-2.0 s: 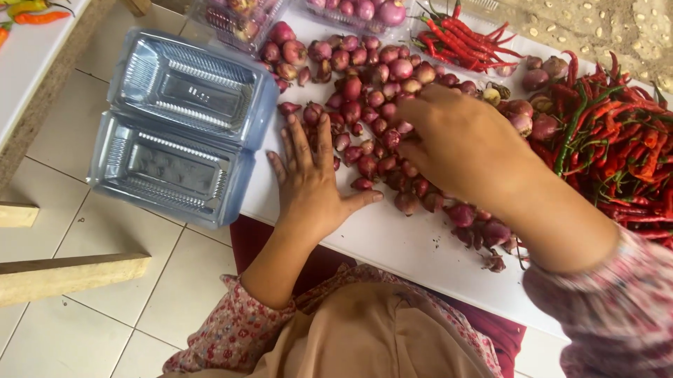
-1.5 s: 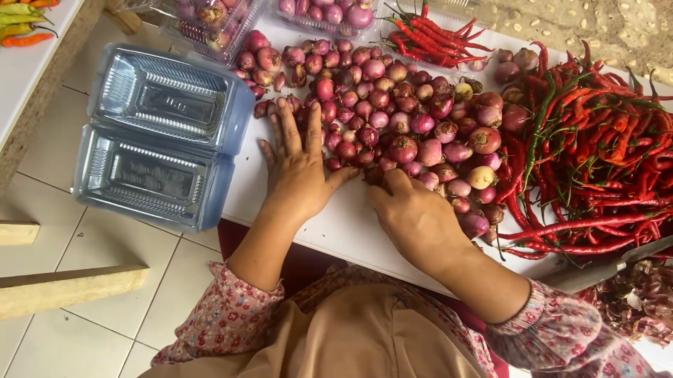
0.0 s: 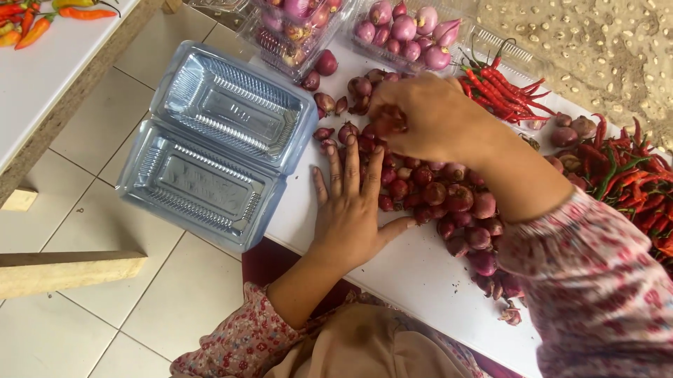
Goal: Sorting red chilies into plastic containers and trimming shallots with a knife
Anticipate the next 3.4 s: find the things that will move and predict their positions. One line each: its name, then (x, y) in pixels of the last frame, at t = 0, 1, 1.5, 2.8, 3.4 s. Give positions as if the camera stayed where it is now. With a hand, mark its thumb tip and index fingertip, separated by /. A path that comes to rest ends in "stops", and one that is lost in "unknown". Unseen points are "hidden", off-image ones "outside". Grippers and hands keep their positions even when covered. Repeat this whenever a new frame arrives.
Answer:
left hand: (417, 221)/(378, 147) (398, 198)/(368, 139) (397, 201)/(377, 143) (414, 197)/(374, 136) (410, 195)/(374, 137)
right hand: (394, 143)/(387, 133) (326, 75)/(341, 77) (343, 81)/(342, 78) (349, 89)/(353, 76) (337, 96)/(345, 71)

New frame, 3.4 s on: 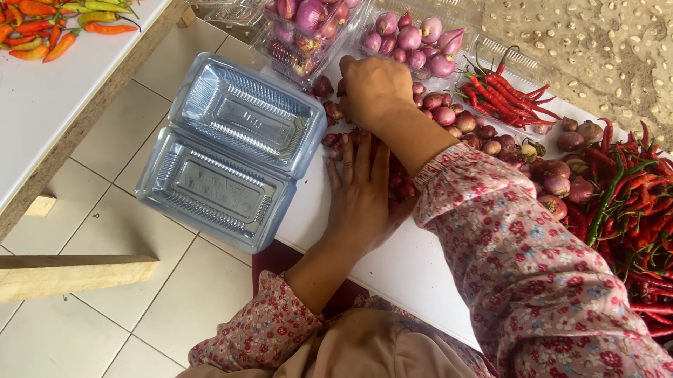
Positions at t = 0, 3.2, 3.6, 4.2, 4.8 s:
clear container of peeled shallots: (411, 42) (428, 23) (424, 30) (432, 37) (438, 36)
right hand: (345, 102)/(353, 78) (499, 33)/(496, 34) (480, 45)/(488, 38) (481, 36)/(485, 38) (487, 32)/(490, 31)

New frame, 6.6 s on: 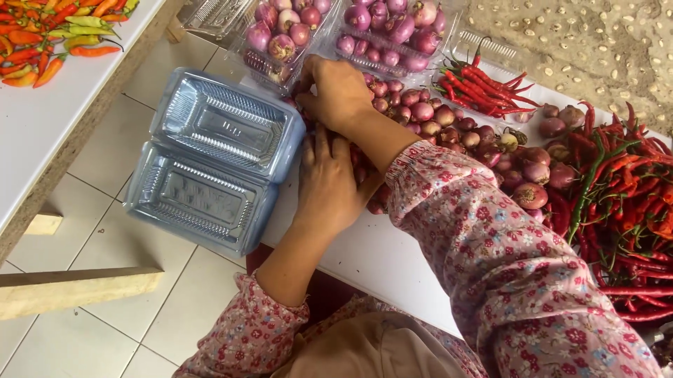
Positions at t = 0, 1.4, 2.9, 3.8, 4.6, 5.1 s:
left hand: (382, 172)/(343, 145) (394, 184)/(357, 148) (461, 152)/(436, 108) (510, 297)/(511, 285) (533, 317)/(543, 293) (476, 214)/(475, 209)
right hand: (306, 100)/(307, 91) (311, 132)/(302, 109) (515, 156)/(512, 152) (526, 302)/(536, 302) (627, 339)/(662, 341) (620, 315)/(648, 332)

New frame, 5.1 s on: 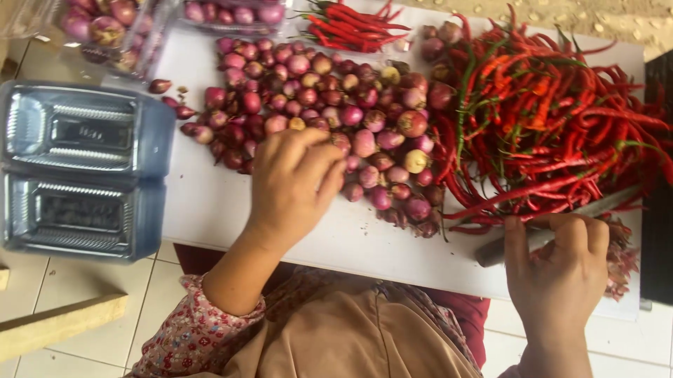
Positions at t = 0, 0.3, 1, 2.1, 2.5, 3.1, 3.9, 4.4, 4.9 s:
empty clear plastic clamshell container: (79, 171) (79, 171) (79, 171) (79, 171) (79, 171) (79, 171) (64, 170) (45, 173) (185, 191)
left hand: (340, 158)/(337, 154) (258, 161)/(254, 151) (276, 186)/(277, 159) (168, 155)/(157, 148) (163, 161)/(133, 146) (140, 149)/(139, 147) (105, 154)/(105, 154) (129, 160)/(119, 159) (67, 175)/(28, 157)
right hand: (515, 219)/(540, 228) (376, 199)/(383, 182) (305, 185)/(306, 161) (250, 186)/(222, 178) (230, 170)/(232, 163) (160, 154)/(152, 137) (159, 144)/(145, 135) (120, 120)/(131, 123) (262, 138)/(272, 143)

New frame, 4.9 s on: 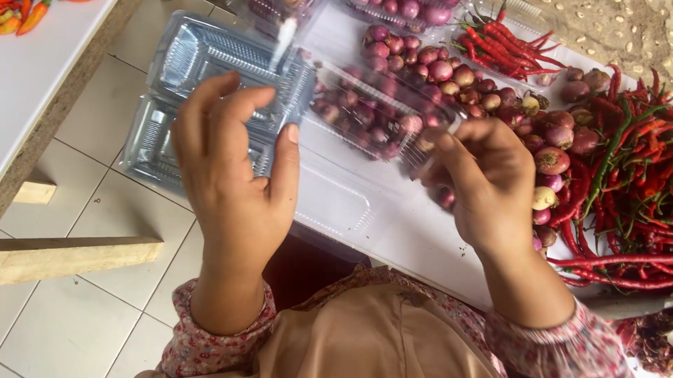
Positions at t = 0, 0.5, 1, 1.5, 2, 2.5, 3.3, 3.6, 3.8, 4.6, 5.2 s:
dark-handled kitchen knife: (639, 305) (639, 305) (639, 305) (639, 305) (639, 305) (645, 295) outside outside (667, 324) (624, 328) (477, 256)
empty clear plastic clamshell container: (352, 168) (384, 239) (364, 233) (365, 229) (357, 227) stops
left hand: (284, 125)/(266, 98) (352, 184)/(355, 167) (332, 178)/(345, 164) (429, 233)/(421, 210) (475, 227)/(460, 215) (500, 244)/(504, 222) (504, 241)/(521, 227) (509, 244)/(526, 227) (630, 322)/(605, 292) (592, 336)/(588, 324) (586, 157)/(578, 154)
right hand: (444, 137)/(453, 144) (460, 227)/(477, 213) (497, 255)/(508, 240) (603, 288)/(617, 284) (621, 294)/(637, 285) (625, 302)/(648, 294) outside outside outside outside (491, 265)/(507, 224)

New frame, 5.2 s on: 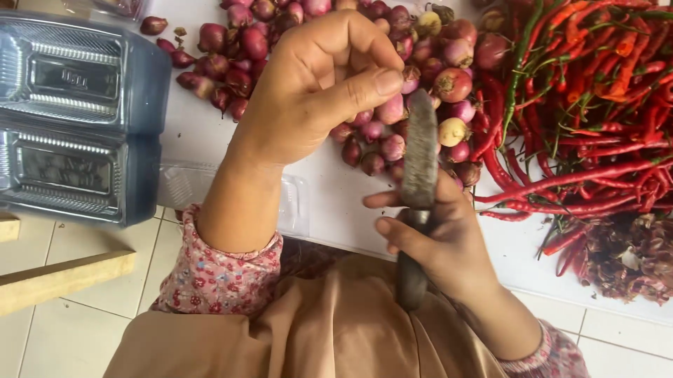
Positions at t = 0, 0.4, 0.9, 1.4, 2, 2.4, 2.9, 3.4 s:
dark-handled kitchen knife: (417, 208) (340, 176) (368, 169) (348, 189) (339, 177) (454, 162) (466, 201) (493, 200)
empty clear plastic clamshell container: (233, 220) (233, 220) (234, 164) (250, 195) (230, 212) (230, 202) (230, 209) (230, 209)
left hand: (400, 77)/(396, 75) (287, 39)/(287, 53) (309, 165)/(304, 156) (294, 245)/(289, 222) (311, 234)/(286, 191) (311, 223)/(282, 190) (374, 189)/(354, 161) (362, 189)/(364, 182)
right hand: (379, 225)/(393, 174) (300, 189)/(336, 151) (339, 168)/(352, 141) (323, 190)/(330, 166) (313, 180)/(328, 157) (418, 178)/(438, 144) (453, 198)/(436, 189) (501, 195)/(482, 147)

